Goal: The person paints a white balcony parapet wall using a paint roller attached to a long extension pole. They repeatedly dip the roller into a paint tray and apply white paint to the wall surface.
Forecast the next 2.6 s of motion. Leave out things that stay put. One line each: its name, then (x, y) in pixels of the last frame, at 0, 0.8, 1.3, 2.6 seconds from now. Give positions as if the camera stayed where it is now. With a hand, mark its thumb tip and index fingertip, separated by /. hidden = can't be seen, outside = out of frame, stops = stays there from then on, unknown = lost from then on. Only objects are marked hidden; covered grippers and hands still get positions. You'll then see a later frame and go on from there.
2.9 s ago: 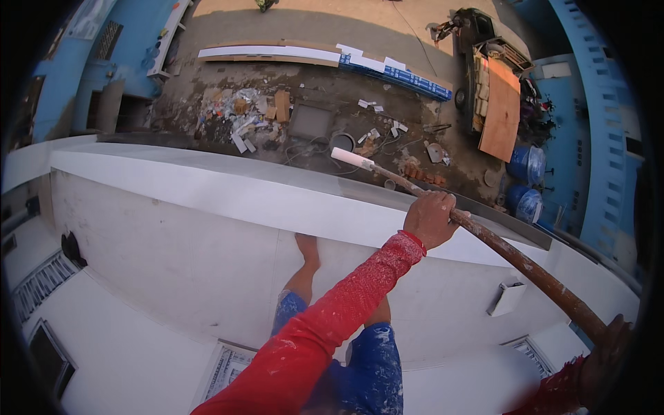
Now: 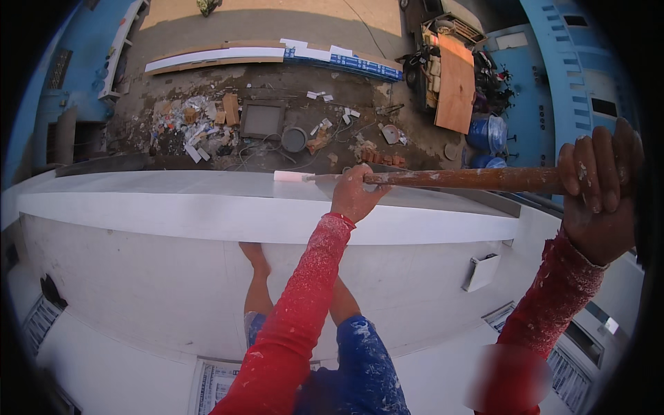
paint roller on long wooden pole: (446, 178) (382, 220) (378, 218) (405, 198)
left hand: (390, 188)/(371, 181) (367, 200)/(356, 203) (357, 197)/(347, 200) (367, 187)/(356, 187)
right hand: (619, 156)/(603, 187) (471, 284)/(457, 278) (438, 249)/(428, 251) (483, 197)/(468, 206)

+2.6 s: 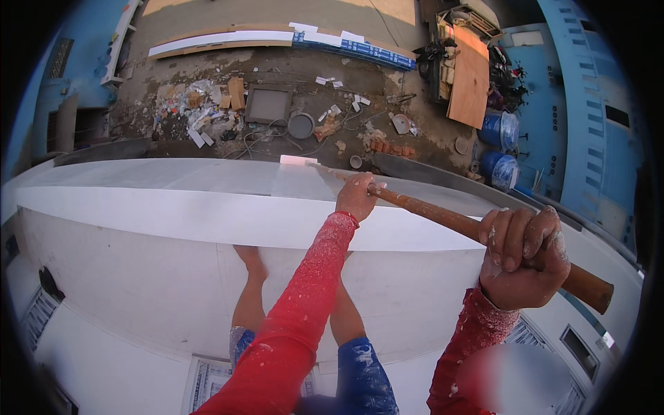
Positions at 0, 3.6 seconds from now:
paint roller on long wooden pole: (436, 214) (461, 243)

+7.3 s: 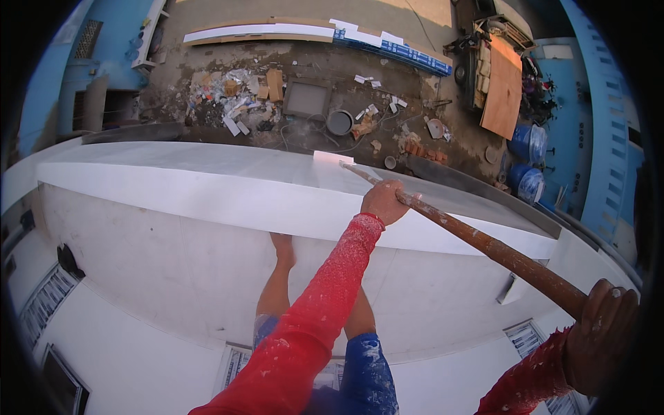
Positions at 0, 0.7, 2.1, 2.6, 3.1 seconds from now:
paint roller on long wooden pole: (462, 230) (407, 218) (580, 395) (544, 299) (407, 220)
left hand: (418, 196)/(395, 198) (385, 188)/(370, 187) unknown

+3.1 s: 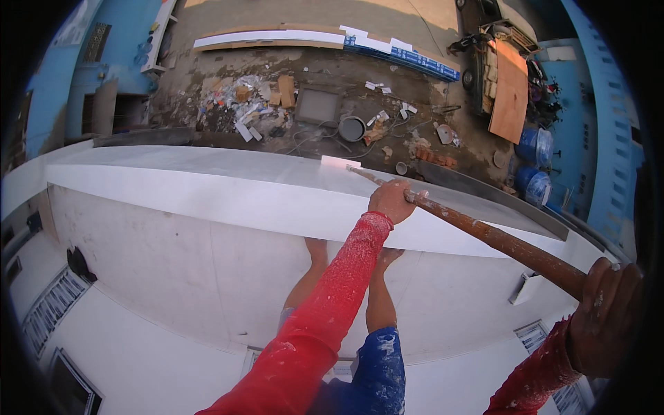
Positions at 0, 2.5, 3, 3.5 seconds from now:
paint roller on long wooden pole: (467, 224) (578, 374) (540, 266) (385, 195)

